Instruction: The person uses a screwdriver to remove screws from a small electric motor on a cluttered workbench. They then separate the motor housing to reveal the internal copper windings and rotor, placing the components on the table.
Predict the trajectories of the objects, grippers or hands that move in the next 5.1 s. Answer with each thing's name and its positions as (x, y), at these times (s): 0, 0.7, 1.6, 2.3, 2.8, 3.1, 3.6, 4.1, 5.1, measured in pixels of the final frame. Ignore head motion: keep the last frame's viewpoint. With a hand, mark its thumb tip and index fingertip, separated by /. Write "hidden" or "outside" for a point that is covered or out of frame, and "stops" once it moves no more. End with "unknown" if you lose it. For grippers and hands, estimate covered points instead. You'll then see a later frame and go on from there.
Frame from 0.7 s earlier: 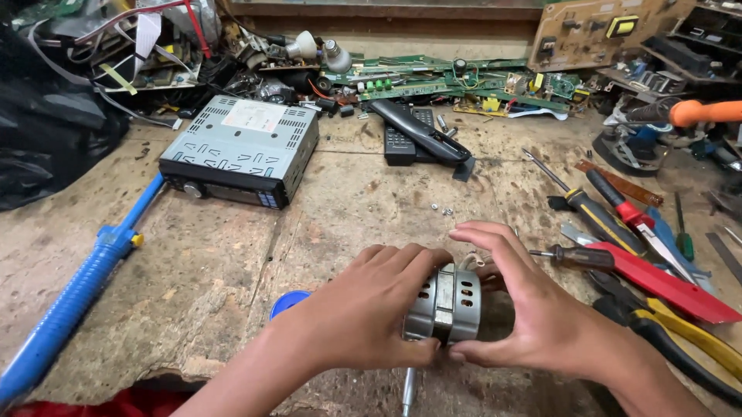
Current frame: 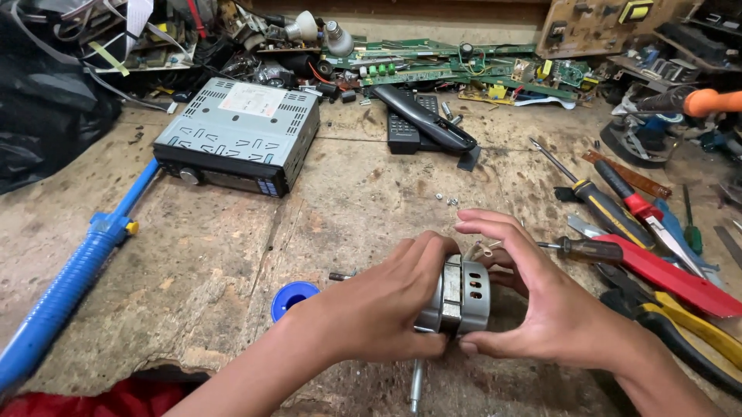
silver motor end cover: (474, 299) (531, 303) (522, 349) stops
stator with copper windings: (451, 297) (450, 293) (448, 303) (486, 285) (514, 255) (519, 248) (513, 251) (494, 275) (207, 257)
silver motor housing with support rod: (429, 308) (418, 302) (417, 297) (405, 294) (405, 297) (385, 277) stops
motor rotor with steel shaft: hidden hidden hidden (426, 290) (429, 289) (407, 279) stops
left hand: (442, 340)/(450, 273) (439, 343)/(447, 267) (438, 356)/(444, 257) (431, 346)/(441, 252) (419, 346)/(442, 255) (407, 331)/(428, 228) (415, 318)/(415, 227) (512, 381)/(468, 224) (229, 298)/(202, 248)
right hand: (460, 346)/(455, 229) (515, 311)/(491, 211) (442, 365)/(447, 252) (472, 340)/(482, 246) (501, 306)/(518, 212) (508, 301)/(530, 203) (496, 303)/(532, 204) (487, 300)/(507, 237) (431, 324)/(432, 266)

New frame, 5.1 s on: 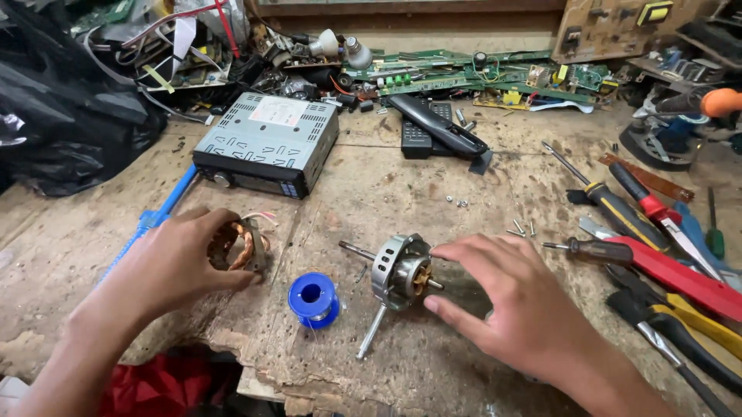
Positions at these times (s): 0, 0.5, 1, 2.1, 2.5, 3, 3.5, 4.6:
silver motor housing with support rod: (394, 270) (393, 277) (411, 277) (409, 279) (410, 279) stops
motor rotor with steel shaft: (413, 275) (411, 274) (432, 279) (444, 276) (444, 276) (459, 281) (471, 286) (493, 282)
left hand: (254, 284)/(232, 239) (383, 341)/(414, 222) (419, 334)/(424, 240) (420, 337)/(418, 241) (420, 340)/(417, 240) (428, 336)/(420, 241) stops
right hand: (430, 308)/(433, 257) (415, 304)/(426, 256) (429, 302)/(443, 270) (451, 303)/(444, 261) (449, 300)/(449, 262) (468, 319)/(461, 272) (479, 319)/(475, 272) (503, 313)/(493, 273)

